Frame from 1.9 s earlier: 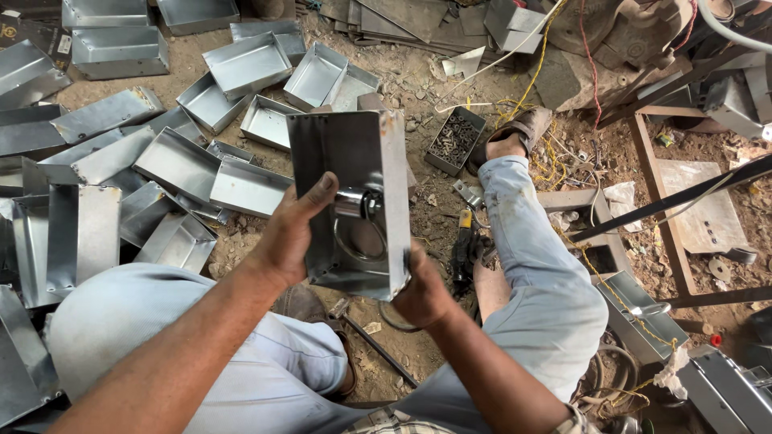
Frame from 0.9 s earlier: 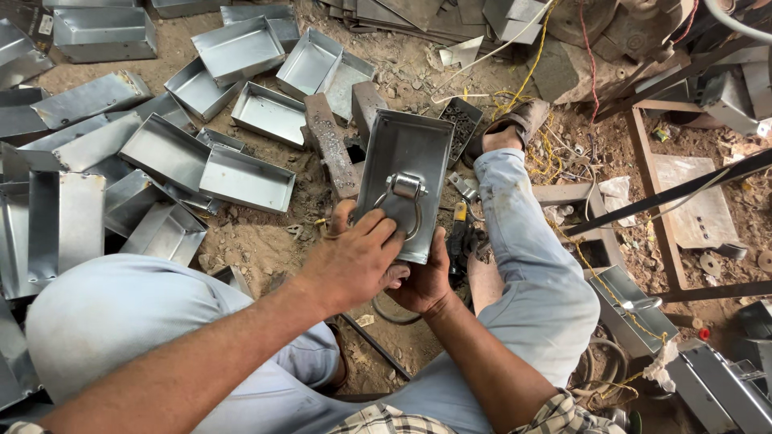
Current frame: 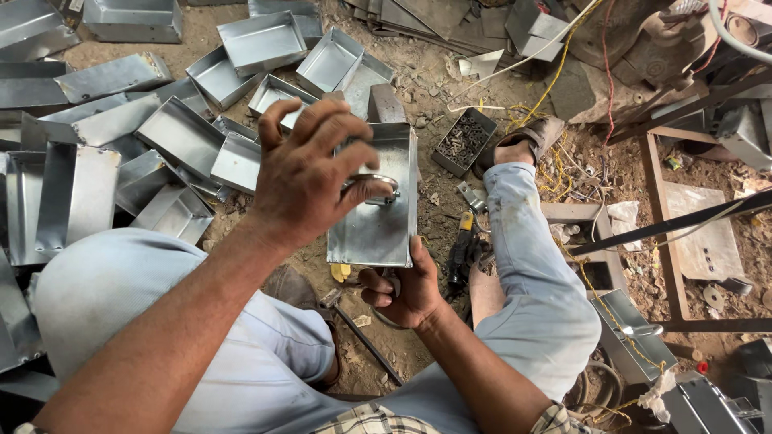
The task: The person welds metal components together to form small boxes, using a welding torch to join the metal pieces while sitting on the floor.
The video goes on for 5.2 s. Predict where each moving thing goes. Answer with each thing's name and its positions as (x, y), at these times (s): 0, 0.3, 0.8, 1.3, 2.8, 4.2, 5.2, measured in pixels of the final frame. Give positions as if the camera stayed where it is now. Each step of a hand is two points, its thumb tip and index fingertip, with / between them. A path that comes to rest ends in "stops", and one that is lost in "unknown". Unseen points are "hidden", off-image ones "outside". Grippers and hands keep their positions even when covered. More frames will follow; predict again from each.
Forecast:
metal box with ring handle: (373, 195) (361, 199) (362, 212) (365, 204) (333, 185) (331, 182) (312, 168)
steel open-end wrench: (393, 285) (389, 286) (394, 293) (392, 290) (381, 205) (370, 192) (369, 197)
left hand: (392, 190)/(365, 167) (374, 172)/(357, 122) (378, 169)/(318, 99) (354, 169)/(304, 118) (314, 155)/(288, 118) (318, 152)/(284, 117) (300, 137)/(264, 99)
right hand: (420, 237)/(377, 246) (409, 245)/(370, 257) (425, 247)/(373, 265) (428, 240)/(369, 258) (387, 219)/(384, 198) (378, 205)/(375, 191) (370, 251)/(386, 209)

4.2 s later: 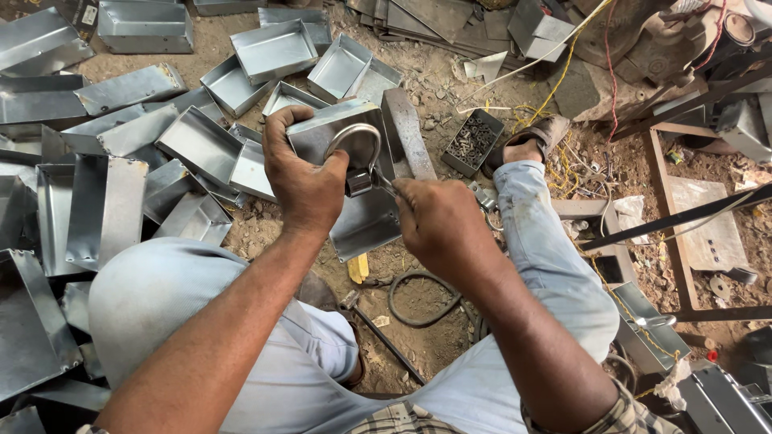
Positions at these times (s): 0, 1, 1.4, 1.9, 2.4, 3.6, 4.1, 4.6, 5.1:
metal box with ring handle: (350, 180) (333, 165) (341, 172) (333, 170) (337, 173) (329, 172) (338, 177) stops
steel open-end wrench: (391, 188) (388, 194) (391, 213) (399, 226) (403, 192) (380, 207) (393, 210) (396, 195) (392, 187)
left hand: (337, 150)/(305, 116) (321, 135)/(287, 98) (323, 141)/(292, 103) (310, 146)/(277, 105) (321, 143)/(288, 107) (308, 147)/(272, 106) (319, 149)/(286, 115) (318, 151)/(289, 112) (323, 145)/(289, 109)
right hand: (400, 201)/(395, 188) (388, 247)/(405, 205) (402, 242)/(408, 220) (421, 248)/(422, 233) (422, 203)/(425, 188) (389, 232)/(392, 214) (401, 239)/(405, 229) (414, 207)/(418, 197) (406, 196)/(408, 188)

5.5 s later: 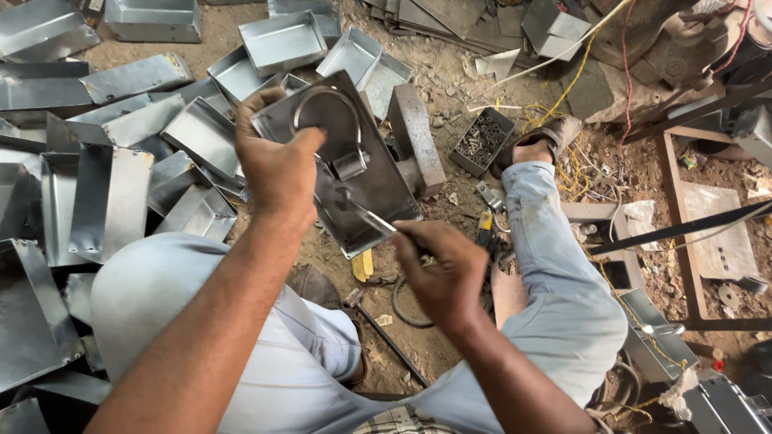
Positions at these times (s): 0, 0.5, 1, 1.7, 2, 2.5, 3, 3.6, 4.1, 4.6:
metal box with ring handle: (337, 164) (343, 169) (364, 200) (377, 223) (403, 211) (396, 227) (400, 229) (405, 238) (401, 247) (405, 247)
steel open-end wrench: (376, 222) (439, 266) (418, 330) stops
left hand: (315, 137)/(280, 94) (324, 146)/(298, 100) (346, 166)/(327, 128) (358, 184)/(348, 146) (404, 227)/(402, 227) (433, 249)/(390, 252) (438, 226)/(400, 250) (448, 259)/(405, 261) (440, 238)/(404, 250) (459, 222)/(402, 249)
right hand: (400, 239)/(402, 229) (433, 230)/(435, 221) (423, 232)/(399, 226) (410, 251)/(399, 237) (433, 237)/(419, 238) (437, 256)/(420, 222) (445, 271)/(416, 230) (431, 262)/(422, 210) (434, 272)/(421, 218) (443, 271)/(417, 228)

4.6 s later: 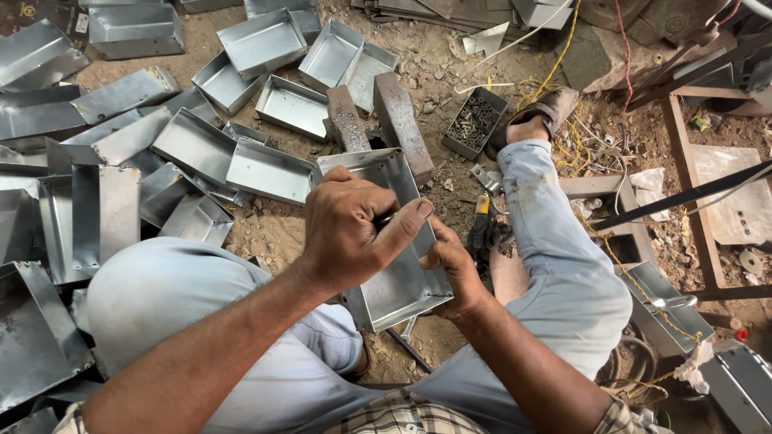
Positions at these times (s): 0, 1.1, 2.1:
metal box with ring handle: (384, 237) (376, 221) (417, 193)
left hand: (427, 208)/(374, 241) (356, 159)/(336, 106) (417, 277)/(418, 239)
right hand: (428, 258)/(400, 217) (419, 253)/(420, 180) (455, 223)/(447, 179)

